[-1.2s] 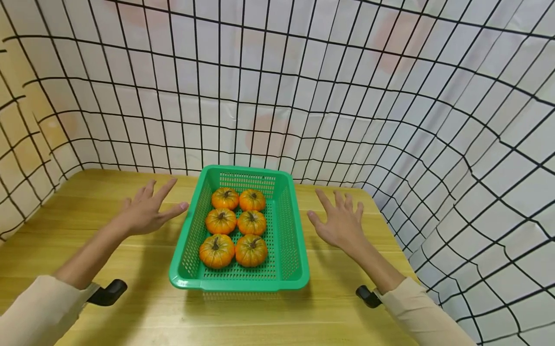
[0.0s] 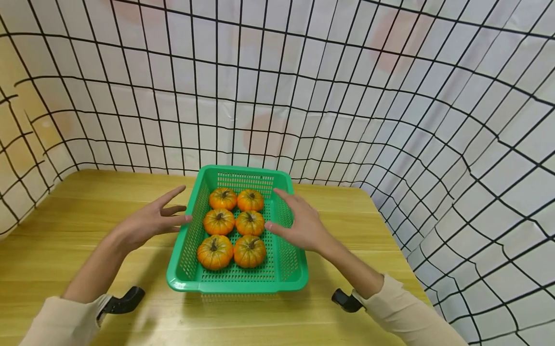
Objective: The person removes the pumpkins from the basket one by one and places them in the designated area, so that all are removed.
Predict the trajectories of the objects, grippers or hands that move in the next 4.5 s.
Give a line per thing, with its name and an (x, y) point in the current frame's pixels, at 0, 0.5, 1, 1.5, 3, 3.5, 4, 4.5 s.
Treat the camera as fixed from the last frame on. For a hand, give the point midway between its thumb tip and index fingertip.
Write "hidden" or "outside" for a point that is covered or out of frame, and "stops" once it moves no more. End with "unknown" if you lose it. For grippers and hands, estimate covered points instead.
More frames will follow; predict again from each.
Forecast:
right hand: (274, 206) (260, 221) (253, 235) (250, 240) (249, 246) unknown

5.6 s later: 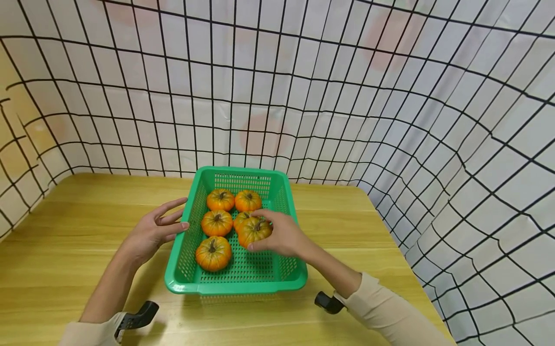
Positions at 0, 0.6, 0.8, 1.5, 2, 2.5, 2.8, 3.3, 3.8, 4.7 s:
small orange pumpkin: (255, 233) (262, 216) (267, 207) (296, 187) (311, 183) (318, 185) (317, 189) (315, 196) stops
right hand: (253, 230) (262, 212) (268, 204) (298, 182) (311, 179) (319, 180) (319, 185) (317, 193) stops

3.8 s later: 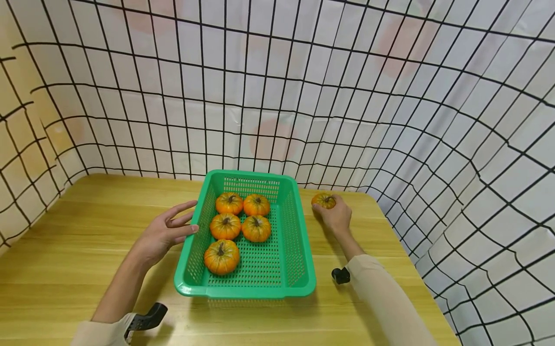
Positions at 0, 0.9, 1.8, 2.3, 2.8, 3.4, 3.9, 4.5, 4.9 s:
right hand: (326, 200) (327, 201) (328, 198) (326, 187) (307, 178) (282, 178) (260, 187) (234, 210) (227, 225)

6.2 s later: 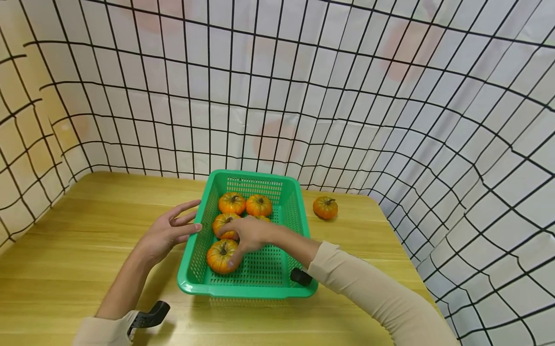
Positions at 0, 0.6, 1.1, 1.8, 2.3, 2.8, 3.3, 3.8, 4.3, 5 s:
small orange pumpkin: (224, 257) (223, 257) (223, 257) (223, 257) (226, 251) (230, 233) (242, 221) (263, 211) (278, 205) (304, 195)

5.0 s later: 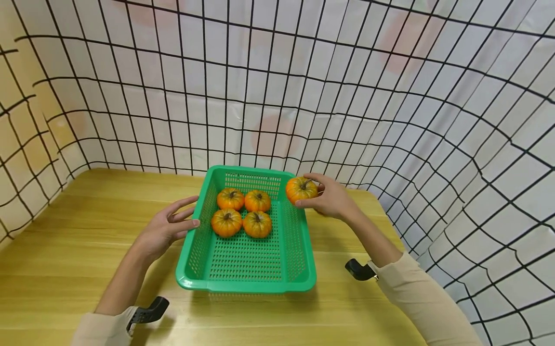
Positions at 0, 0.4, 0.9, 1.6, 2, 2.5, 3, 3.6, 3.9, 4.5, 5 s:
small orange pumpkin: (302, 191) (321, 190) (340, 189) (355, 194) (354, 200) (351, 203) stops
right hand: (303, 190) (323, 187) (342, 186) (358, 189) (358, 196) (356, 200) stops

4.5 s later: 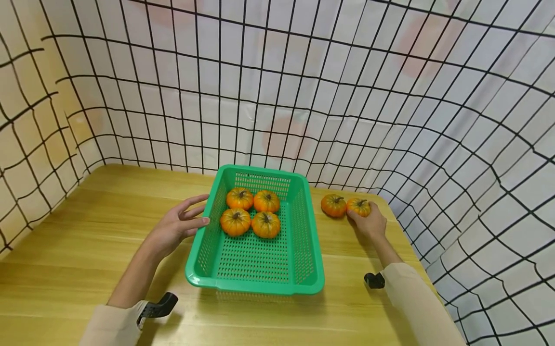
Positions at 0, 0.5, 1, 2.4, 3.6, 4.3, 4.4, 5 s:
right hand: (363, 206) (366, 206) (371, 197) (326, 186) (279, 202) (268, 212) stops

